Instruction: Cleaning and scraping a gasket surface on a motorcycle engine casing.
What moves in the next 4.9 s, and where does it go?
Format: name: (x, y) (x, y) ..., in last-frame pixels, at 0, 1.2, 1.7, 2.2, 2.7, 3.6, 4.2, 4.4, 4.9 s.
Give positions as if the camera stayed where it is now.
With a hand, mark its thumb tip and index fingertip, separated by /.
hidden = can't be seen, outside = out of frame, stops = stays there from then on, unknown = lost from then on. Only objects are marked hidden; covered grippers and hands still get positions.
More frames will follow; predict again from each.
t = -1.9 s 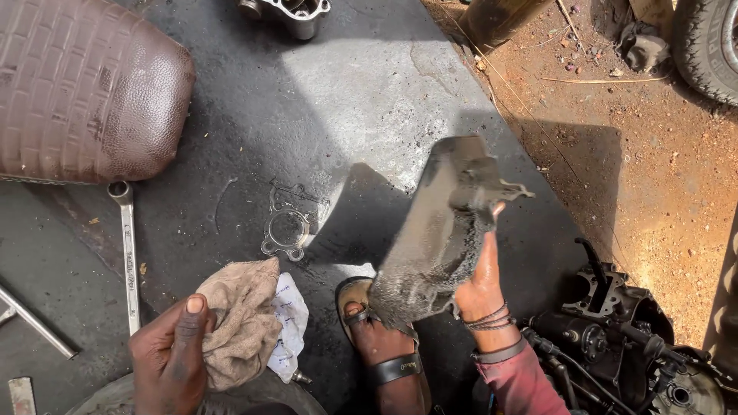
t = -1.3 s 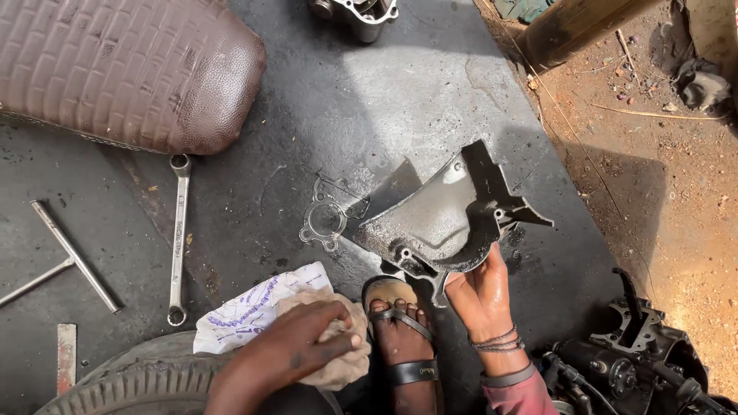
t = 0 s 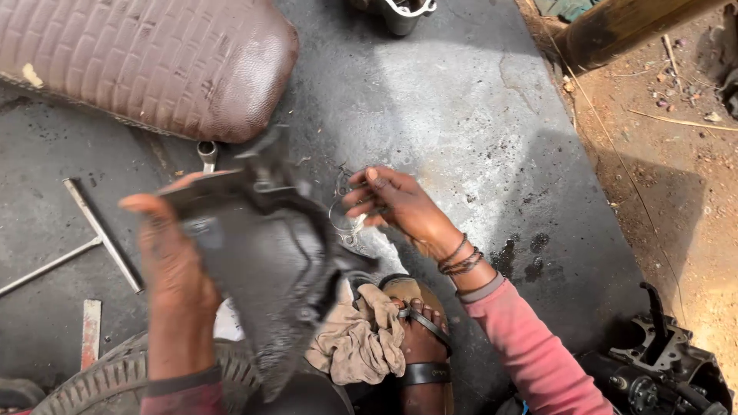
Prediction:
black metal engine cover: (268, 265) (368, 239) (399, 235) (420, 225) (405, 231) (401, 238) (403, 241) (402, 242) (400, 248)
thin metal cylinder gasket: (348, 213) (438, 215) (440, 229) (454, 222) (443, 223) (437, 248) (447, 251) (441, 265) (435, 263)
left hand: (137, 204)/(196, 186) (370, 169)/(360, 180) (439, 167)/(413, 180) (466, 162)/(442, 175) (448, 153)/(427, 180) (437, 154)/(415, 177) (438, 158)/(416, 177) (437, 158)/(413, 185) (439, 160)/(418, 180)
right hand: (372, 173)/(353, 184) (453, 234)/(453, 223) (461, 237)/(444, 222) (453, 240)/(460, 229) (470, 237)/(455, 213) (438, 271)/(443, 274) (444, 267)/(441, 256) (437, 281)/(431, 273) (431, 288)/(423, 285)

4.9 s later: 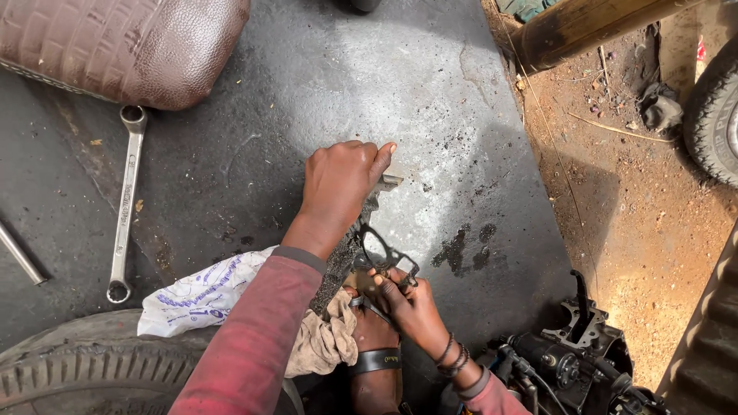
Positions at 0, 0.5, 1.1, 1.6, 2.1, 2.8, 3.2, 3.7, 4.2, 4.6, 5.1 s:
black metal engine cover: (351, 240) (348, 289) (356, 298) (362, 306) (350, 299) (358, 320) (362, 313) (353, 304) (352, 261) (344, 290) (359, 317)
thin metal cylinder gasket: (383, 254) (402, 253) (404, 257) (401, 285) (409, 261) (405, 285) (409, 285) (403, 264) (400, 248) (392, 257) (401, 283)
left hand: (393, 149)/(371, 168) (409, 165)/(384, 184) (419, 172)/(392, 191) (431, 190)/(402, 205) (432, 184)/(397, 201) (436, 197)/(422, 204) (431, 190)/(418, 198) (419, 193)/(408, 198) (404, 197)/(398, 198) (412, 196)/(403, 199) (441, 208)/(430, 207)
right hand: (379, 280)/(372, 276) (385, 280)/(377, 292) (383, 281)/(375, 291) (381, 311)/(365, 317) (386, 285)/(377, 295) (382, 307)/(367, 319) (383, 312)/(368, 320) (388, 287)/(384, 290) (396, 267)/(397, 242) (371, 276)/(362, 286) (381, 304)/(367, 317)

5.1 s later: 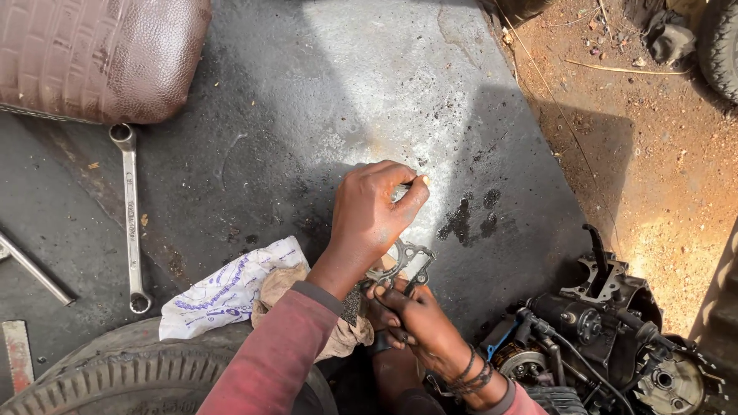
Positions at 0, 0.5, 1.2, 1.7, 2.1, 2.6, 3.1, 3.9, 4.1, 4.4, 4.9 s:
black metal engine cover: (354, 300) (337, 253) (341, 285) (347, 270) (339, 274) (339, 241) (334, 233) (325, 222) (336, 230) (361, 253) (608, 128)
thin metal cylinder gasket: (399, 262) (387, 277) (389, 291) (398, 277) (383, 268) (405, 257) (393, 228) (428, 214) (445, 214) stops
left hand: (425, 180)/(414, 182) (380, 152)/(378, 168) (390, 149)/(379, 159) (384, 146)/(376, 157) (379, 147)/(374, 158) (377, 155)/(364, 158) (361, 146)/(345, 158) (338, 143)/(324, 138) (363, 148)/(349, 127) (413, 190)/(396, 152) (541, 23)/outside
right hand: (381, 285)/(368, 299) (381, 294)/(373, 292) (380, 328)/(376, 338) (386, 314)/(378, 320) (375, 305)/(366, 313) (412, 287)/(398, 294) (386, 250)/(379, 242) (429, 245)/(431, 236) (390, 207)/(385, 154) (418, 230)/(387, 216) (664, 163)/(650, 138)

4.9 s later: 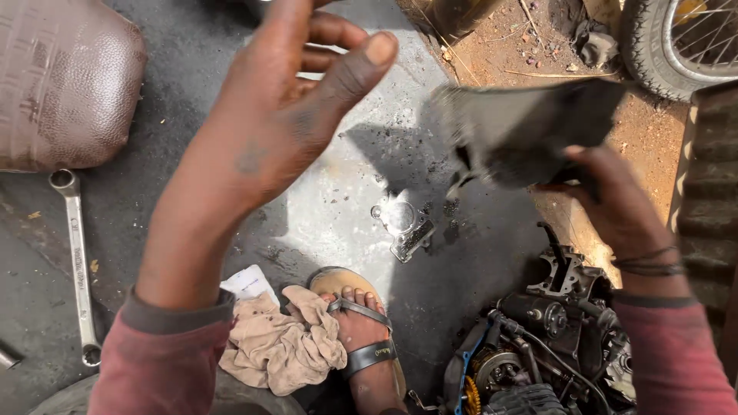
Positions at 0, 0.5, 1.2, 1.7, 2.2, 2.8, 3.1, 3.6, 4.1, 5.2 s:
black metal engine cover: (525, 129) (483, 137) (542, 109) (570, 74) (515, 51) (461, 91) (460, 169) (375, 223) (266, 195) (270, 198)
left hand: (386, 57)/outside (378, 166)/(365, 133) (311, 148)/(312, 145) (307, 155)/(311, 153) (298, 157)/(302, 159) (289, 153)/(294, 157) (345, 212)/(325, 187) (339, 216)/(313, 184) (220, 173)/(213, 172) (221, 195)/(196, 189)
right hand: (575, 156)/(562, 134) (445, 189)/(454, 173) (561, 138)/(553, 119) (577, 127)/(566, 104) (537, 67)/(526, 67) (472, 131)/(446, 131) (393, 207)/(369, 185) (323, 267)/(316, 271) (350, 272)/(347, 271) (422, 232)/(431, 212)

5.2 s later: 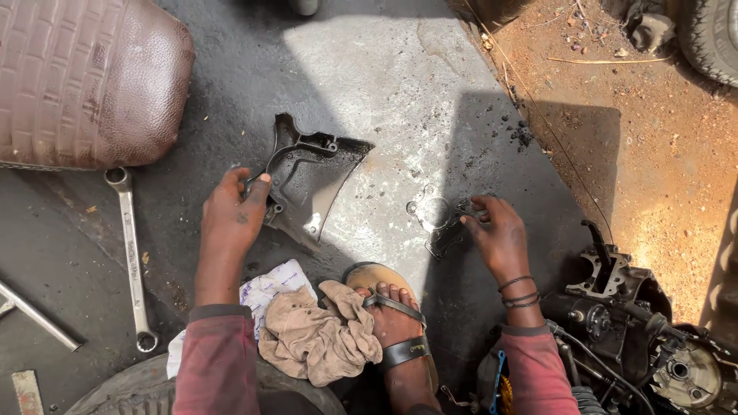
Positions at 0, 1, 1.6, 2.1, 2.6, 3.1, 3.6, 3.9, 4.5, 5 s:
black metal engine cover: (309, 182) (274, 140) (289, 168) (289, 168) (289, 168) (289, 168) (289, 168) (289, 168) (327, 162) (393, 206)
flat red-stained scraper blade: (26, 393) (26, 393) (26, 393) (26, 393) (26, 393) (36, 400) outside (413, 304) (490, 313) (425, 255)
left hand: (265, 178)/(241, 172) (262, 157)/(224, 141) (156, 203)/(142, 199) (275, 345)/(251, 328) outside (6, 394)/outside (317, 315)/(313, 313) (351, 284)/(364, 280) (312, 219)/(298, 229) (365, 202)/(362, 167)
right hand: (461, 220)/(471, 200) (447, 393)/(442, 386) (356, 297)/(359, 289) (346, 268)/(360, 261) (348, 277)/(354, 263) (370, 293)/(380, 276) (541, 308)/(537, 291) (487, 331)/(480, 291) (491, 331)/(480, 300) (444, 283)/(430, 255)

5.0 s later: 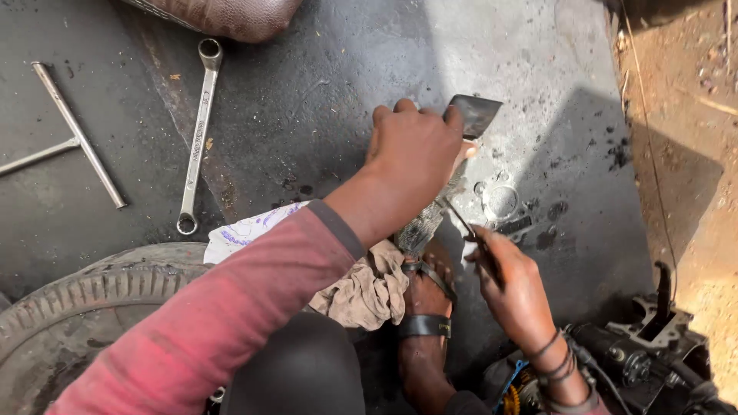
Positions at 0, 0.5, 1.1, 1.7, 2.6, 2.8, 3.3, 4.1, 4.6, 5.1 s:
black metal engine cover: (450, 173) (484, 185) (489, 181) (487, 189) (489, 186) (481, 182) (481, 178) (440, 170) (439, 157) (435, 159)
flat red-stained scraper blade: (467, 231) (488, 195) (463, 204) (502, 196) (461, 216) (458, 212) (452, 204) (437, 208) (423, 174) (410, 173)
left hand: (430, 152)/(438, 116) (514, 176)/(516, 139) (526, 181)/(533, 152) (528, 181)/(533, 157) (525, 185)/(528, 164) (524, 183)/(525, 160) (518, 183)/(518, 159) (485, 142)/(479, 124) (478, 131)/(463, 121) (466, 114)/(459, 119)
right hand: (483, 255)/(477, 225) (495, 237)/(494, 192) (475, 242)/(484, 201) (492, 240)/(499, 188) (464, 243)/(470, 204) (461, 248)/(468, 204) (468, 248)/(473, 194) (455, 235)/(447, 196) (433, 225)/(435, 176) (425, 224)/(426, 174)

